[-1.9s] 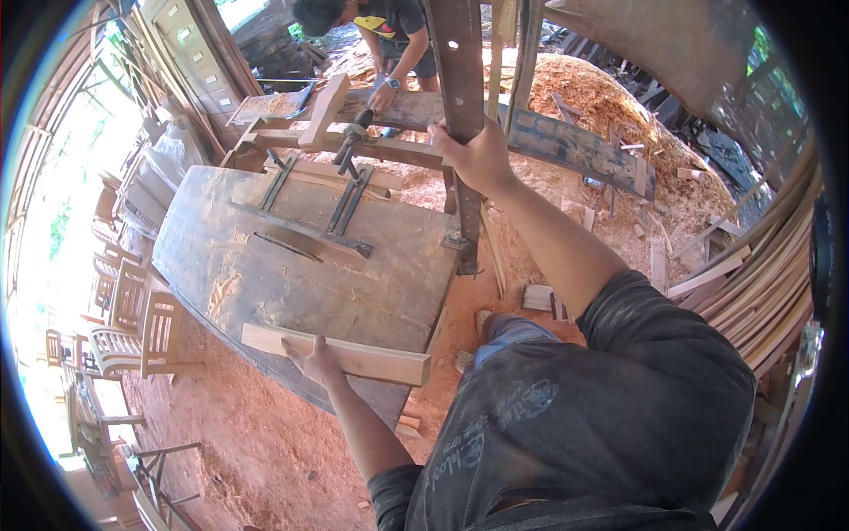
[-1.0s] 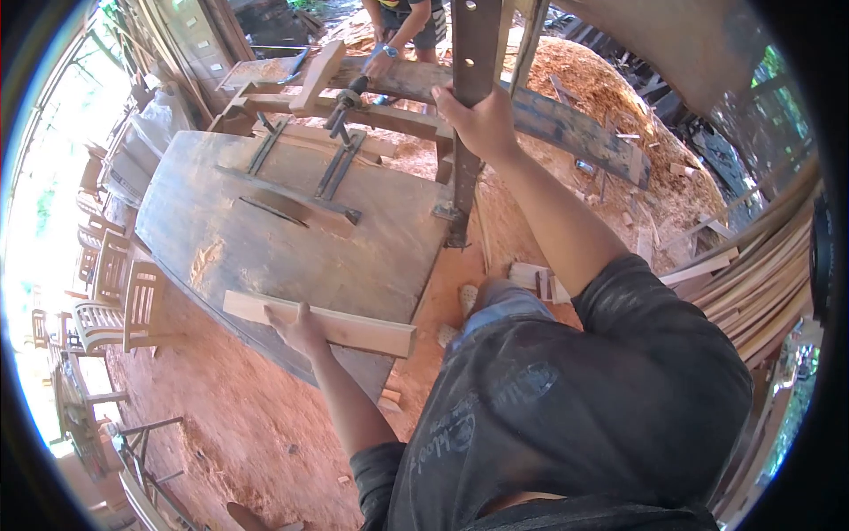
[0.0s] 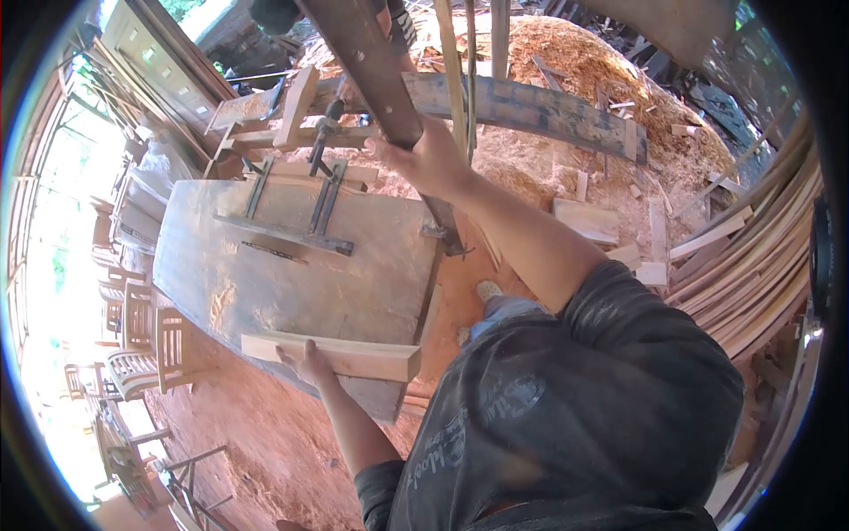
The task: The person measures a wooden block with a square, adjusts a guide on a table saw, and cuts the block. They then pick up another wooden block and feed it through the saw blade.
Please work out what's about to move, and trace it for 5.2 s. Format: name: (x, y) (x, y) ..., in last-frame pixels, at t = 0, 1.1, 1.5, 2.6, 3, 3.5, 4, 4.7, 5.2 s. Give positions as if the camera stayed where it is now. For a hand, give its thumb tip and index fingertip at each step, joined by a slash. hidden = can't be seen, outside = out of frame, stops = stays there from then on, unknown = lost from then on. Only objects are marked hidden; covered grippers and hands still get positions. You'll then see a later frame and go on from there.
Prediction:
left hand: (308, 340)/(274, 345) (316, 342)/(291, 356) (320, 344)/(291, 357) (321, 344)/(306, 361) (321, 340)/(287, 355) (319, 340)/(294, 372) (321, 337)/(298, 367) (322, 343)/(296, 375) (320, 344)/(293, 373)
right hand: (368, 146)/(383, 130) (528, 249)/(529, 247) (543, 249)/(544, 248) (522, 234)/(524, 237) (523, 236)/(527, 241) (497, 219)/(499, 223) (522, 238)/(524, 242) (512, 242)/(513, 244) (514, 244)/(516, 246)

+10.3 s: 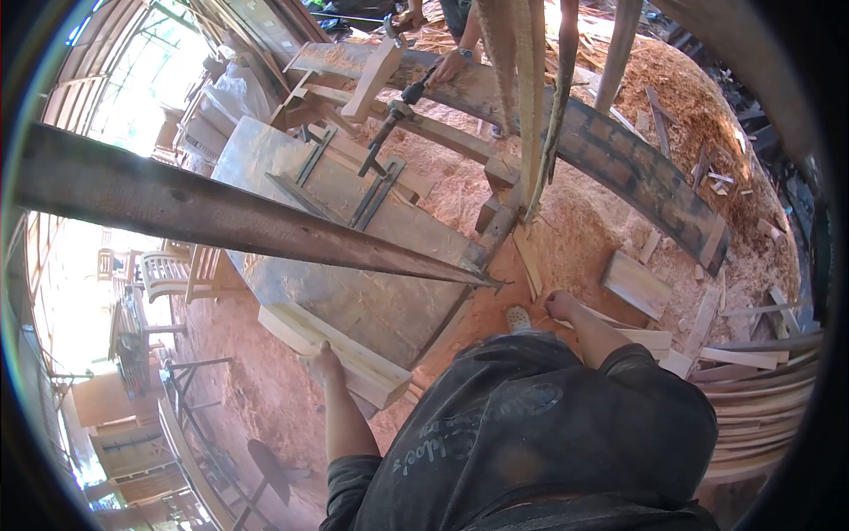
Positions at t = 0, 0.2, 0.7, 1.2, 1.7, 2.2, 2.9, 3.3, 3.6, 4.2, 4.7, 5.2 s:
thin bent wire: hidden hidden hidden (560, 234) (556, 225) (551, 222) stops
left hand: (327, 343)/(298, 359) (327, 341)/(299, 354) (325, 340)/(317, 349) (325, 343)/(322, 349) (318, 341)/(326, 344) (320, 342)/(327, 346) stops
right hand: (546, 303)/(547, 307) (546, 303)/(547, 304) (554, 291)/(555, 293) (575, 253)/(575, 252) (563, 240)/(560, 237) (553, 231)/(551, 230) stops

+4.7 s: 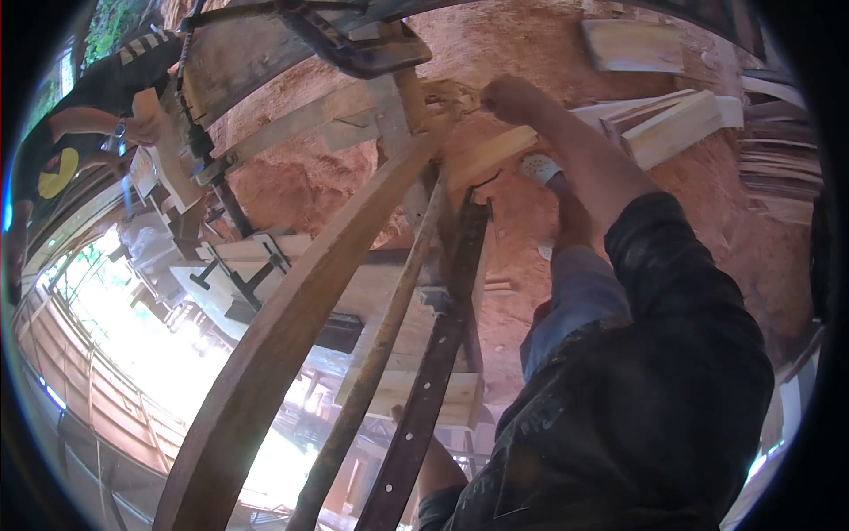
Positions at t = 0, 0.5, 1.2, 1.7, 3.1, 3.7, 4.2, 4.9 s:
long pale wooden block: (411, 396) (413, 394) (409, 393) (413, 391) (398, 424) (406, 412) (414, 397) (417, 396)
thin bent wire: (471, 105) (469, 101) (475, 101) hidden hidden hidden hidden (495, 95)
left hand: (391, 410)/(401, 396) (392, 406)/(401, 393) (397, 405)/(406, 392) (391, 404)/(398, 392) (397, 415)/(393, 414) (397, 399)/(397, 392) (398, 411)/(396, 397) (398, 413)/(403, 391)
right hand: (491, 106)/(487, 106) (484, 102)/(486, 101) (481, 101)/(485, 95) (568, 156)/(571, 153) (461, 429)/(434, 413) (460, 429)/(438, 409) (585, 219)/(580, 213) (507, 92)/(501, 90)

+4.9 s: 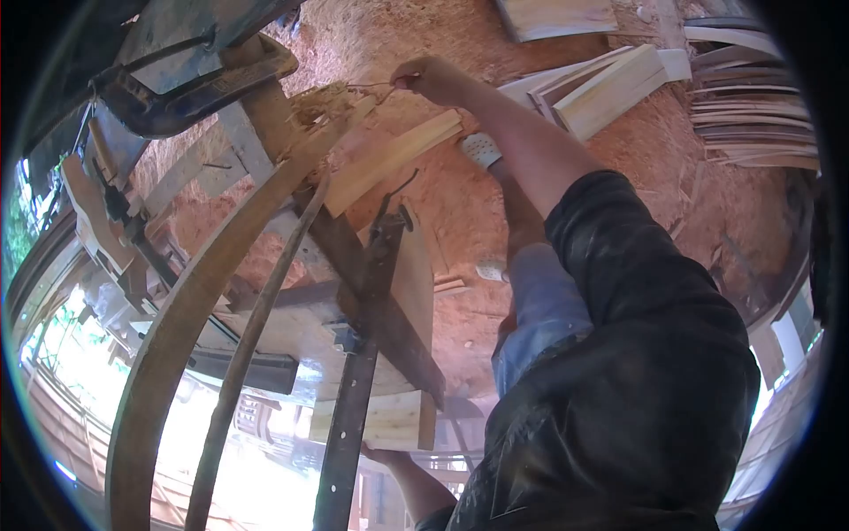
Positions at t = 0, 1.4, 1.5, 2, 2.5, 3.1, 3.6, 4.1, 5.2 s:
thin bent wire: (381, 90) (358, 78) (357, 78) (351, 107) (347, 109) (349, 104) (352, 107) (353, 108) hidden
right hand: (396, 83)/(392, 83) (366, 69)/(361, 71) (364, 67)/(358, 72) (367, 91)/(362, 96) (362, 88)/(353, 92) (358, 90)/(360, 88) (364, 91)/(362, 92) (367, 102)/(356, 92) (439, 397)/(435, 362)

